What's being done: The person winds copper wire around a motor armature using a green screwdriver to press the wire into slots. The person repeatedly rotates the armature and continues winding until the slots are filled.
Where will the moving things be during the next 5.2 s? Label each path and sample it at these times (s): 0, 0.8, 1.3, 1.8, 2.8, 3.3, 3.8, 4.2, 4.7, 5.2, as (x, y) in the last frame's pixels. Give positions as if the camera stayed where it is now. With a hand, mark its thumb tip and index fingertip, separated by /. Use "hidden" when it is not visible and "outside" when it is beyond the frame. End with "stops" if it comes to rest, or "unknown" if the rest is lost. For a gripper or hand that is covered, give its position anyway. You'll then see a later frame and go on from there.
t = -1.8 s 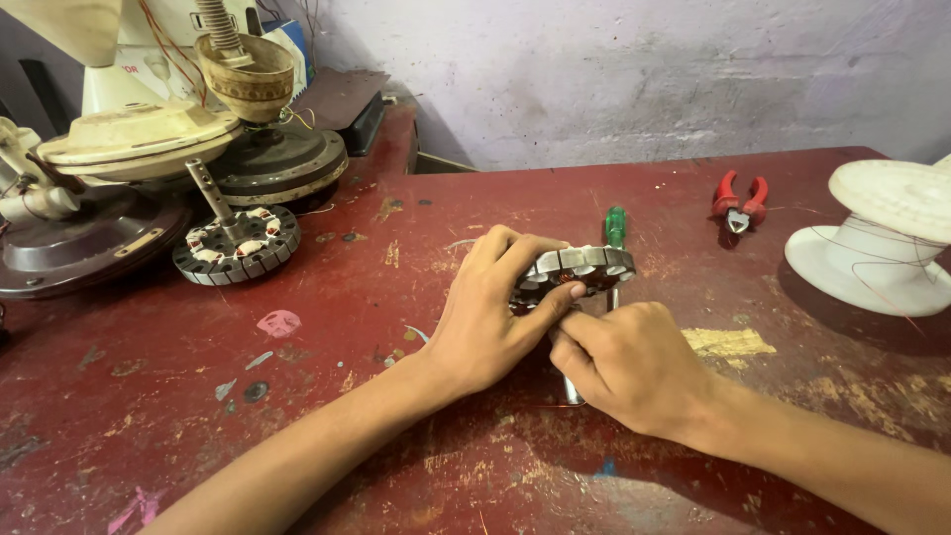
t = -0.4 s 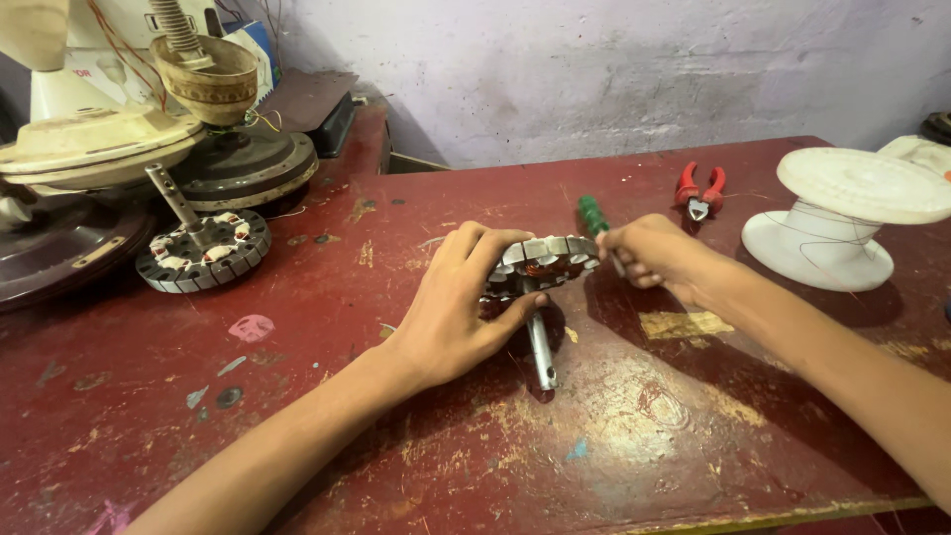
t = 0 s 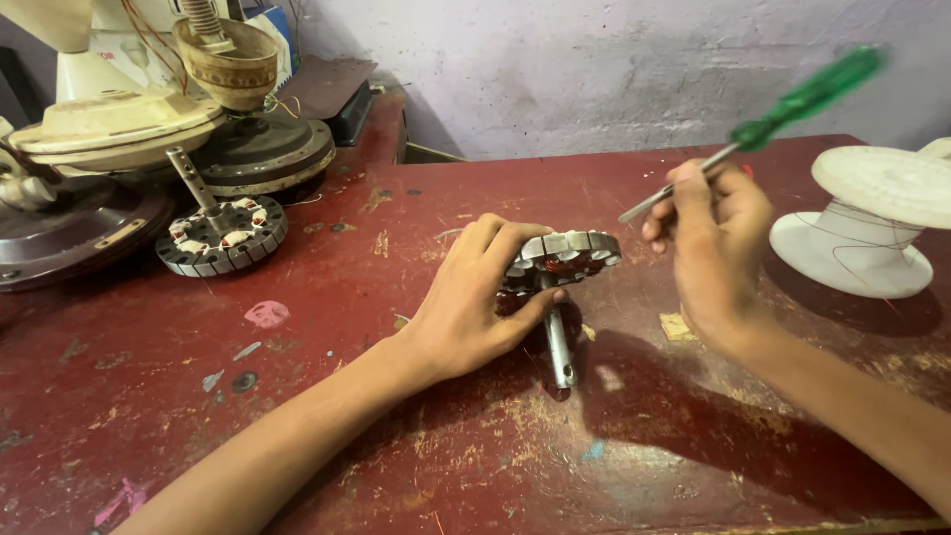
motor armature with steel shaft: (554, 263) (554, 265) (545, 264) (528, 257) (509, 259) (510, 251) stops
green-handled screwdriver: (750, 137) (717, 239) (665, 287) (660, 241) (602, 253) (682, 216) (671, 195) (683, 218) (676, 242) (690, 253)
thin copper wire: (551, 266) (553, 265) (542, 265) (529, 258) (508, 260) hidden hidden hidden hidden hidden
left hand: (552, 297)/(545, 232) (551, 301)/(548, 234) (542, 299)/(535, 231) (532, 292)/(522, 223) (510, 293)/(501, 231) (519, 259)/(499, 231) (522, 263)/(511, 223) (526, 263)/(508, 230) (512, 262)/(511, 224) (514, 261)/(514, 225)
right hand: (683, 172)/(667, 188) (625, 253)/(621, 251) (584, 272)/(578, 267) (574, 247)/(569, 251) (537, 256)/(538, 252) (591, 233)/(586, 237) (592, 225)/(586, 238) (593, 237)/(593, 244) (579, 242)/(585, 245) (585, 247)/(590, 239)

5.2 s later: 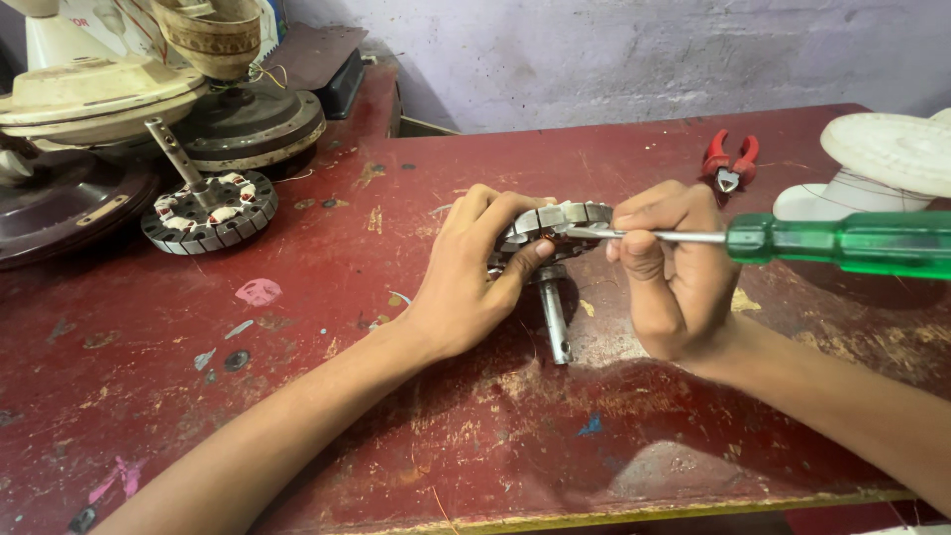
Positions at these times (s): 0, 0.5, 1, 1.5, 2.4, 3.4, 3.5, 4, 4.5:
motor armature with steel shaft: (548, 236) (551, 235) (558, 233) (563, 237) (550, 244) (570, 247) stops
green-handled screwdriver: (750, 239) (728, 214) (738, 208) (775, 212) (680, 258) (723, 311) (676, 273) (699, 265) (713, 313)
thin copper wire: hidden (550, 233) (558, 232) (565, 271) stops
left hand: (545, 248)/(546, 210) (549, 257)/(551, 205) (561, 257)/(555, 201) (564, 253)/(557, 204) (557, 260)/(532, 218) (554, 277)/(535, 233) (546, 283)/(535, 235) (525, 293)/(532, 233) (528, 295)/(537, 235)
right hand: (630, 233)/(632, 224) (628, 222)/(624, 234) (635, 217)/(636, 229) (671, 211)/(654, 221) (695, 273)/(706, 284) (736, 292)/(723, 283) (720, 278)/(726, 307) (743, 259)/(741, 279) (721, 265)/(737, 279)

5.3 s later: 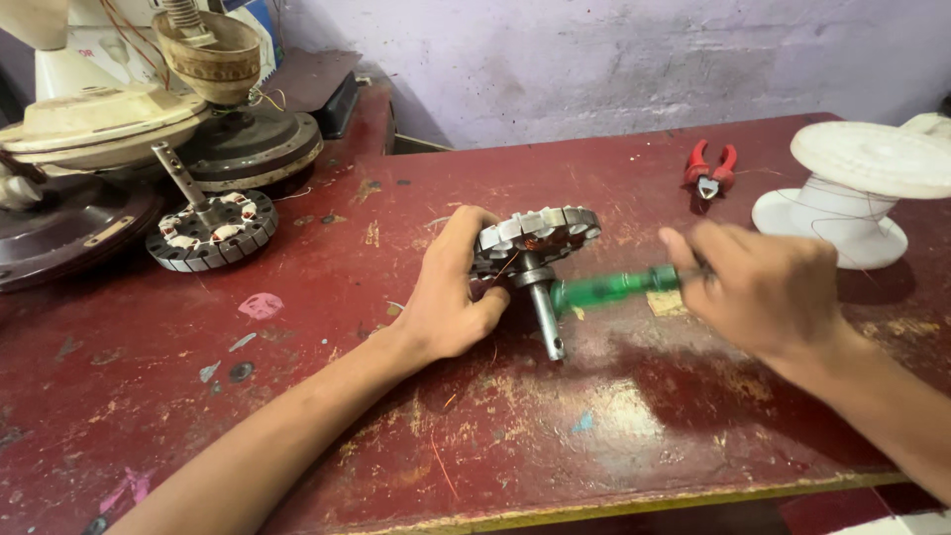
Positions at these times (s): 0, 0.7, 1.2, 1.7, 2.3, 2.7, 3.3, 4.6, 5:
green-handled screwdriver: (664, 278) (743, 322) (718, 276) (704, 276) (639, 286) (665, 312) (619, 321) (668, 262) (722, 268)
right hand: (667, 246)/(703, 272) (704, 328)/(723, 300) (685, 278)/(675, 285) (713, 266)/(696, 270) (683, 287)/(675, 296) (705, 285)/(681, 290) (645, 315)/(629, 317) (690, 269)/(689, 288) (710, 282)/(693, 302)

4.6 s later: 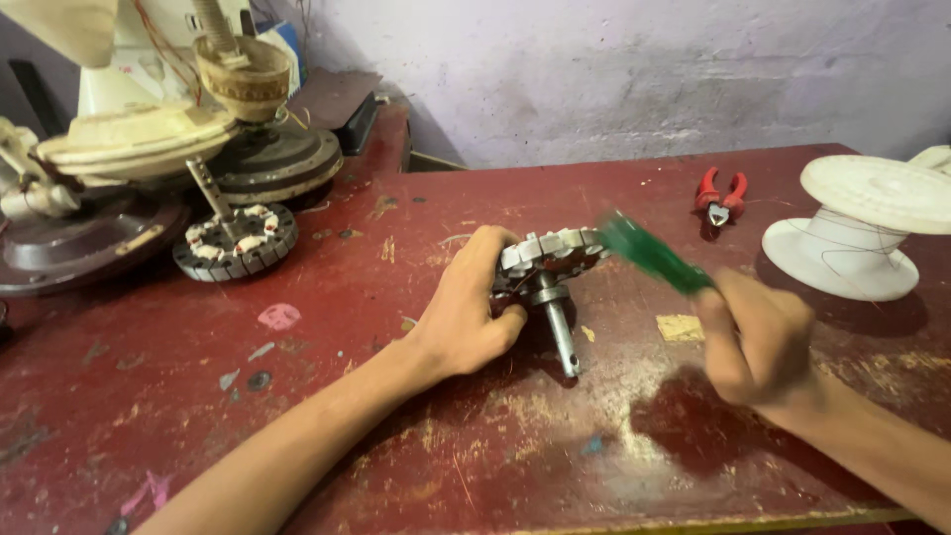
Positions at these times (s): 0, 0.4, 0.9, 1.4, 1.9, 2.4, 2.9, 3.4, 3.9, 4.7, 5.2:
green-handled screwdriver: (692, 281) (751, 288) (705, 323) (718, 318) (672, 260) (636, 284) stops
thin copper wire: hidden hidden hidden hidden hidden (592, 264) (566, 271) (542, 277) (520, 282) (553, 266) (577, 255)
left hand: (511, 310)/(517, 254) (511, 309)/(517, 252) (513, 311)/(517, 254) (513, 309)/(517, 252) (510, 312)/(519, 254) (516, 300)/(519, 250) (508, 279)/(521, 251) (495, 293)/(512, 249) (499, 296)/(509, 249) (516, 325)/(543, 250) (544, 340)/(549, 282)
right hand: (711, 288)/(710, 309) (733, 303)/(714, 322) (707, 322)/(694, 326) (676, 316)/(682, 326) (710, 312)/(707, 296) (660, 227)/(644, 221) (530, 309)/(521, 286) (523, 305)/(519, 285) (543, 294)/(529, 283) (555, 292)/(543, 296) (623, 184)/(630, 199)

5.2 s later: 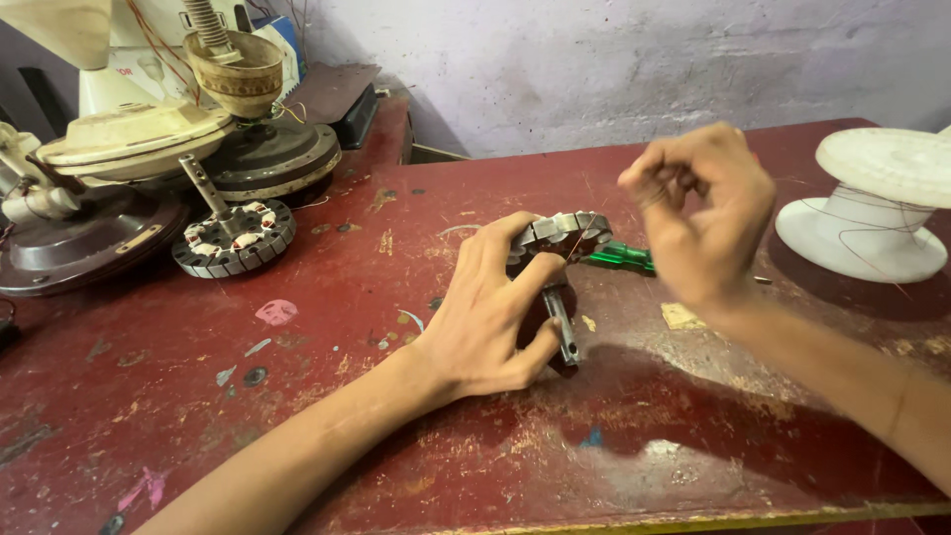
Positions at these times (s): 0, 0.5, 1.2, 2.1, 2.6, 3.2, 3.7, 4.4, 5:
thin copper wire: (585, 235) (599, 231) hidden (582, 255) (582, 237) (582, 230) (579, 230) (566, 236) (557, 256)
left hand: (553, 325)/(557, 264) (552, 303)/(549, 289) (562, 296)/(552, 281) (546, 282)/(544, 268) (552, 304)/(561, 260) (551, 318)/(574, 251) (558, 321)/(568, 245) (546, 297)/(555, 212) (542, 287)/(538, 206)
right hand: (634, 157)/(642, 174) (864, 31)/(861, 26) unknown

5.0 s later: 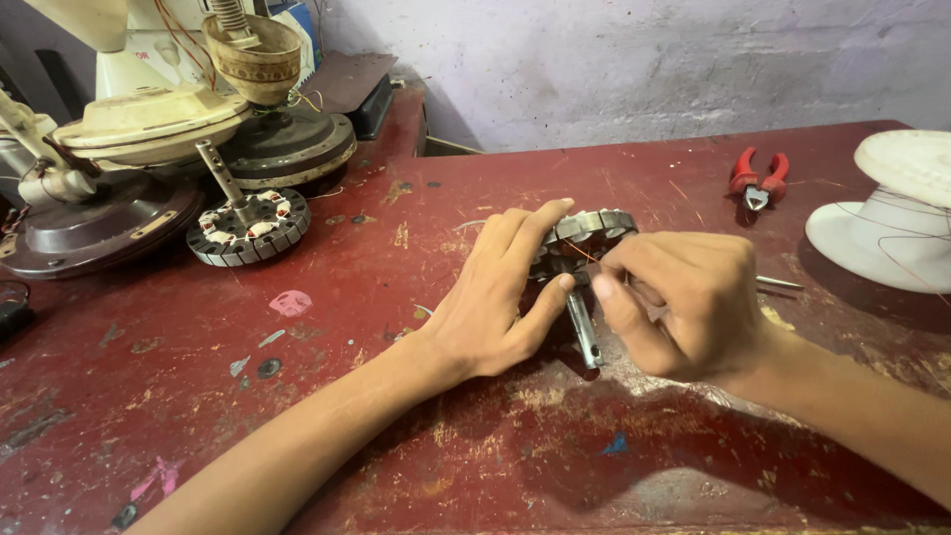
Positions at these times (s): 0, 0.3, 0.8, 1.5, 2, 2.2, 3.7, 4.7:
thin copper wire: (582, 253) (578, 252) (583, 250) (571, 276) (571, 287) (569, 297) (564, 330) (563, 341)
left hand: (566, 285)/(564, 200) (567, 280)/(566, 214) (568, 276)/(569, 211) (545, 280)/(566, 218) (562, 271)/(569, 219) (576, 261)/(569, 217) (575, 262)/(561, 221) (570, 273)/(560, 216)
right hand: (607, 274)/(621, 283) (588, 257)/(611, 271) (595, 264)/(621, 288) (580, 293)/(618, 318) (574, 306)/(593, 336) (576, 316)/(596, 349) (573, 389)/(626, 404) (660, 189)/(682, 197)

